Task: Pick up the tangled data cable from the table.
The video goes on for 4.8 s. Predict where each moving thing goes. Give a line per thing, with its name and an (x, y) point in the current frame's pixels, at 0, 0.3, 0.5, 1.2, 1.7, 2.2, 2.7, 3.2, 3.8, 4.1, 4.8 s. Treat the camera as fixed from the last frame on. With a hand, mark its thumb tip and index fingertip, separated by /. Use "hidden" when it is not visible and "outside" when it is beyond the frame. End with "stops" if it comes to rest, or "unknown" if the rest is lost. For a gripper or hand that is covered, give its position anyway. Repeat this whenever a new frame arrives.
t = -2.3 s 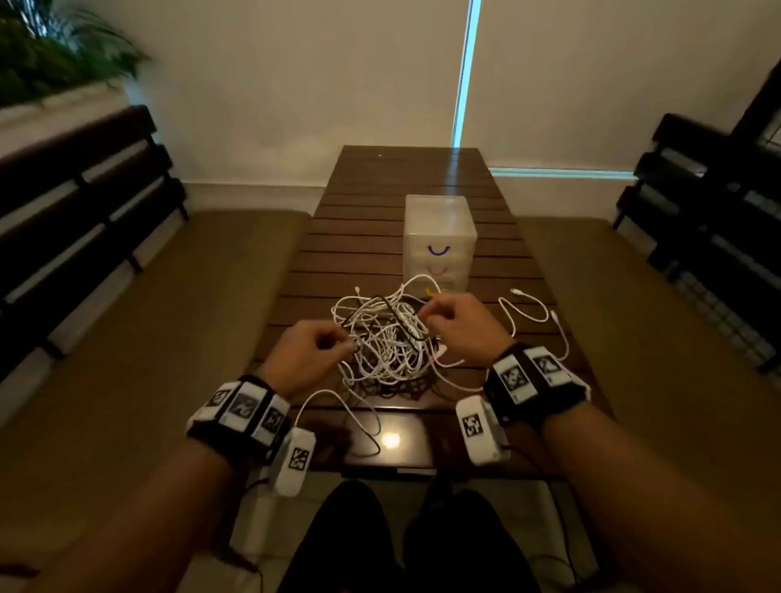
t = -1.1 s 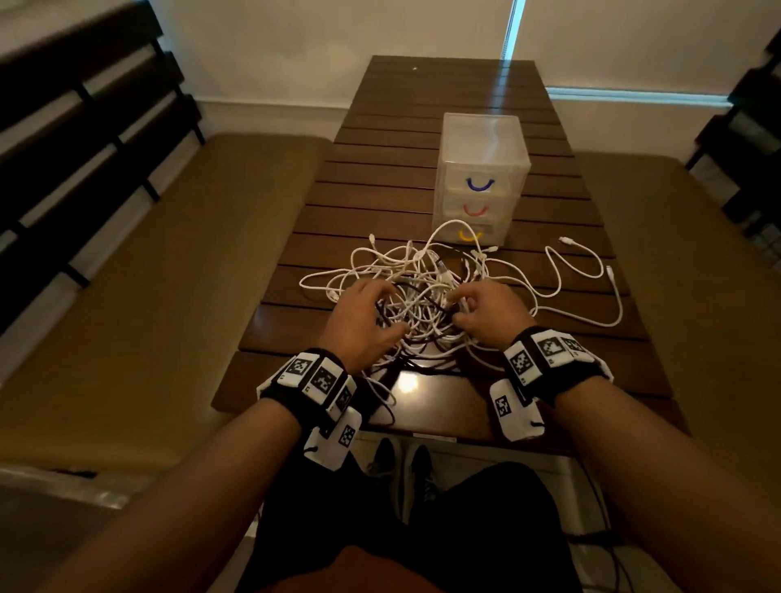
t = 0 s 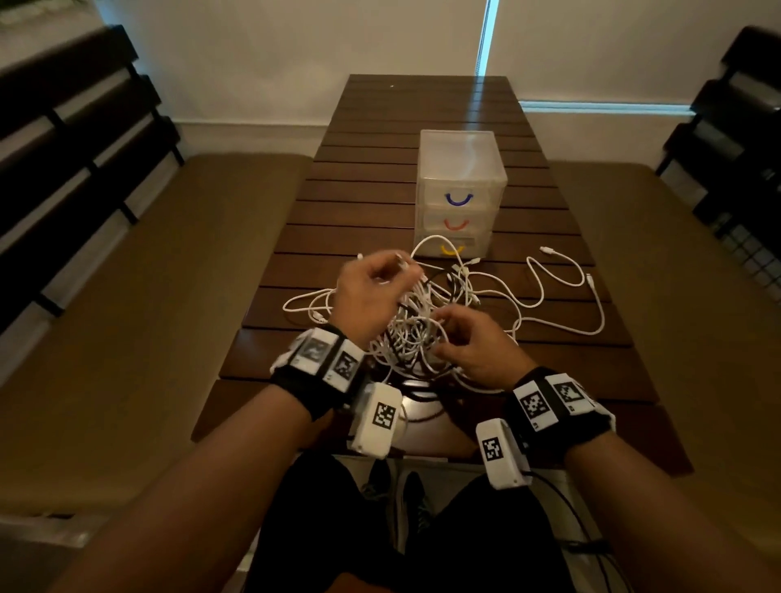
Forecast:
tangled bundle of white and black data cables: (415, 318) (411, 321) (419, 317) (421, 313) (429, 313) (439, 303) (441, 332) (434, 330) (445, 324) (439, 321) (430, 309)
left hand: (417, 270)/(417, 270) (344, 219)/(344, 219) (330, 199)/(333, 200) (406, 193)/(404, 200) (459, 281)/(463, 267) (447, 271)/(430, 272) (465, 252)/(472, 276) (431, 211)/(453, 265) (471, 290)/(477, 283) (448, 253)/(455, 262) (431, 225)/(440, 230)
right hand: (430, 349)/(423, 325) (478, 350)/(479, 338) (491, 325)/(495, 315) (437, 296)/(436, 283) (460, 234)/(449, 240) (512, 184)/(498, 197) (459, 246)/(454, 215) (458, 293)/(450, 293) (468, 277)/(472, 260) (455, 290)/(463, 272) (456, 271)/(459, 229)

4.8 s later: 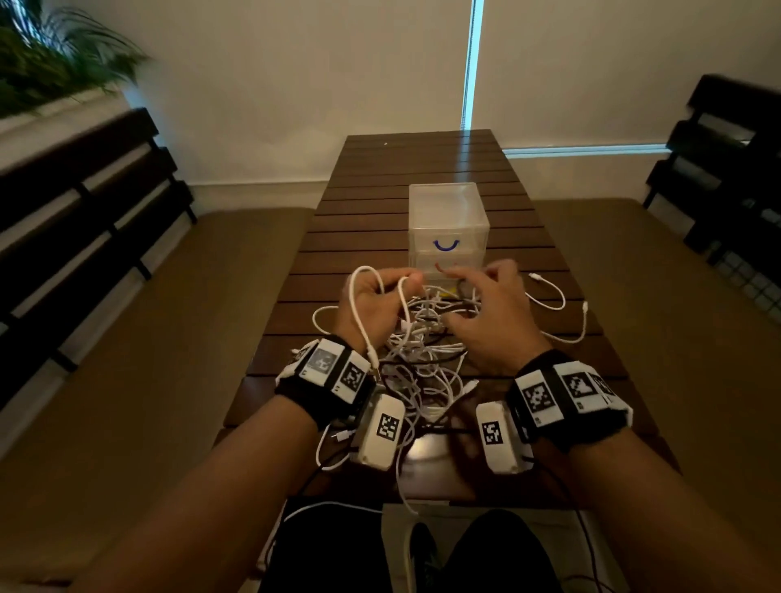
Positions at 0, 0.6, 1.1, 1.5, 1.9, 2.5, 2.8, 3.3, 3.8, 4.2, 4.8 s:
tangled bundle of white and black data cables: (421, 351) (427, 360) (437, 340) (440, 345) (412, 321) (404, 336) (403, 334) (404, 351) (410, 334) (407, 356) (412, 364)
left hand: (417, 274)/(425, 277) (434, 322)/(440, 297) (433, 278)/(449, 277) (436, 271)/(446, 267) (348, 237)/(358, 238) (371, 247)/(378, 255) (324, 238)/(331, 240) (369, 225)/(377, 229) (313, 243)/(315, 242) (369, 254)/(375, 256) (419, 344)/(422, 352)
right hand: (444, 313)/(445, 275) (453, 278)/(439, 276) (437, 254)/(432, 249) (434, 290)/(433, 258) (503, 286)/(496, 299) (417, 293)/(409, 292) (475, 293)/(468, 300) (413, 318)/(416, 318) (493, 289)/(486, 301) (433, 317)/(427, 321) (431, 318)/(425, 325)

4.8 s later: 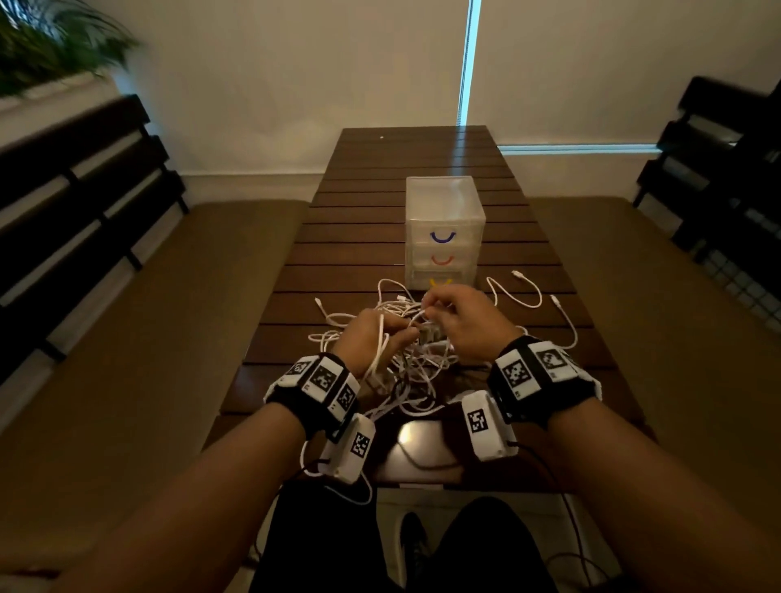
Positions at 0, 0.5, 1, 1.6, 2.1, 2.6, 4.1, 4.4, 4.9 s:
tangled bundle of white and black data cables: (409, 352) (420, 349) (428, 344) (416, 350) (408, 333) (395, 340) (412, 339) (404, 341) (403, 352)
left hand: (416, 333)/(419, 340) (420, 310)/(417, 329) (404, 315)/(398, 336) (424, 277)/(410, 310) (340, 243)/(352, 276) (326, 133)/(361, 164) (403, 284)/(413, 292) (405, 277)/(413, 283) (396, 297)/(401, 314)
right hand: (428, 307)/(422, 314) (445, 299)/(419, 278) (501, 237)/(500, 215) (420, 286)/(422, 271) (568, 238)/(561, 257) (417, 307)/(417, 325) (446, 283)/(433, 256) (419, 264)/(423, 270) (434, 315)/(413, 275)

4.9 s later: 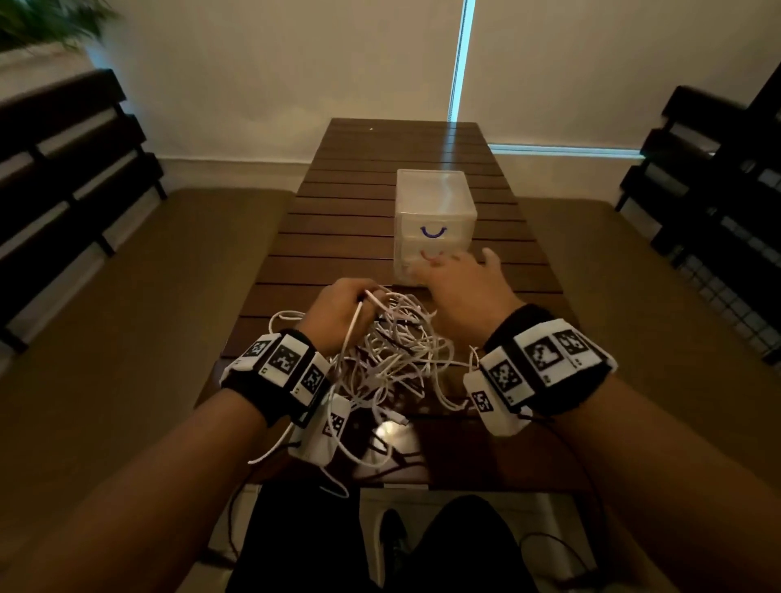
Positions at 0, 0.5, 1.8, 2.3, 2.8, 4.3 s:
tangled bundle of white and black data cables: (390, 348) (388, 355) (427, 358) (413, 353) (379, 355) (431, 368)
left hand: (384, 291)/(390, 309) (379, 294)/(385, 322) (447, 305)/(446, 298) (403, 275)/(412, 291) (378, 251)/(364, 265) (484, 329)/(494, 307)
right hand: (424, 311)/(403, 269) (430, 263)/(419, 266) (482, 232)/(466, 231) (520, 234)/(496, 211) (464, 191)/(454, 162) (568, 307)/(558, 324)

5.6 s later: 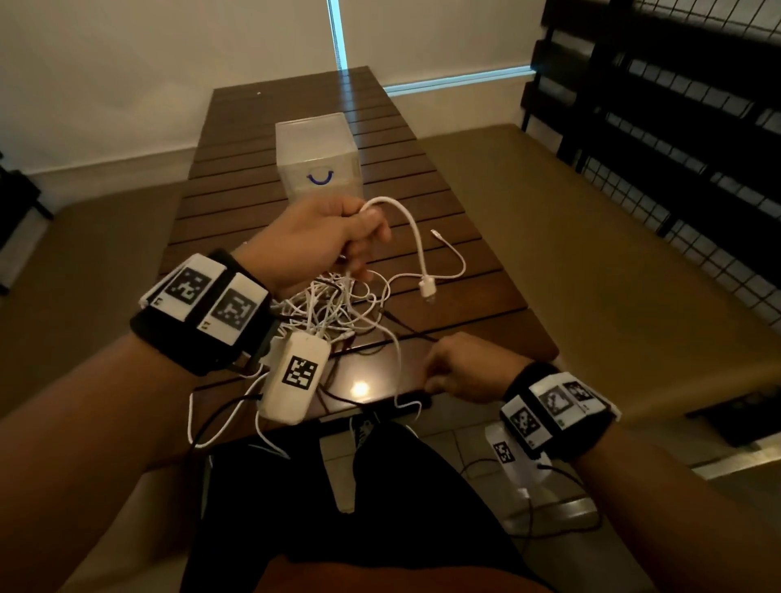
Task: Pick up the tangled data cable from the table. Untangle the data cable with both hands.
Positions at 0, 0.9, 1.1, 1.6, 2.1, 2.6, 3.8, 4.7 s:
tangled bundle of white and black data cables: (332, 306) (288, 305) (276, 298) (322, 303) (285, 297) (285, 300) (274, 301) (261, 298)
left hand: (377, 215)/(388, 243) (356, 236)/(375, 247) (361, 210)/(370, 216) (355, 215)/(351, 193) (409, 269)/(422, 274) (352, 299)/(372, 291) (266, 296)/(291, 302) (321, 280)/(330, 302)
right hand: (424, 385)/(422, 386) (405, 280)/(398, 285) (376, 320)/(370, 341) (470, 368)/(483, 395) (448, 280)/(450, 265) (384, 257)/(383, 264) (339, 289)/(330, 308) (343, 253)/(324, 241)

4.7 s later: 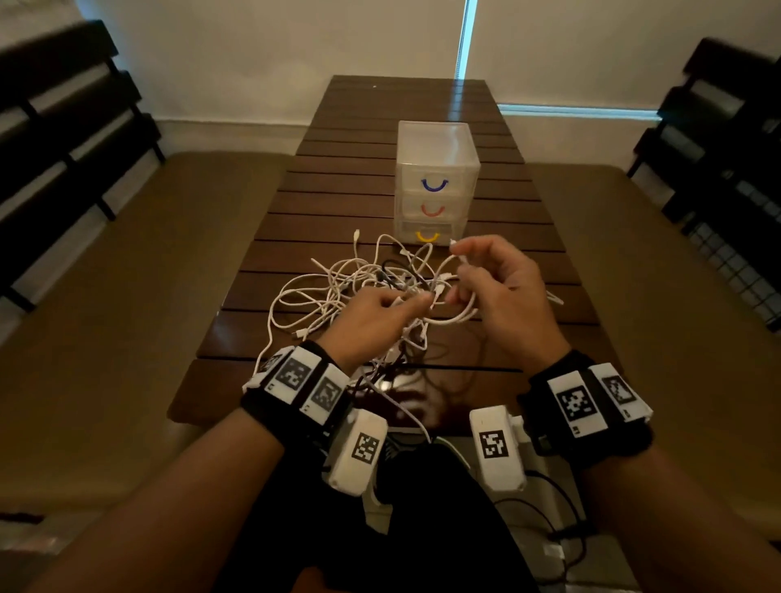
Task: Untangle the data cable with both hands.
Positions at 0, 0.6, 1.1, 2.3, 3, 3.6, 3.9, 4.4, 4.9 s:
tangled bundle of white and black data cables: (366, 293) (355, 290) (361, 292) (389, 302) (374, 310) (380, 312) (394, 316) (382, 307) (437, 327)
left hand: (429, 291)/(427, 314) (415, 298)/(403, 267) (430, 290)/(424, 304) (368, 189)/(387, 187) (357, 194)/(381, 203) (373, 233)/(389, 206) (369, 235)/(391, 249) (545, 303)/(543, 322) (717, 269)/(683, 339)
right hand: (462, 270)/(449, 254) (453, 273)/(434, 267) (439, 269)/(422, 263) (439, 258)/(427, 267) (403, 293)/(416, 318) (407, 243)/(399, 256) (516, 270)/(503, 263) (651, 398)/(618, 365) (657, 384)/(634, 404)

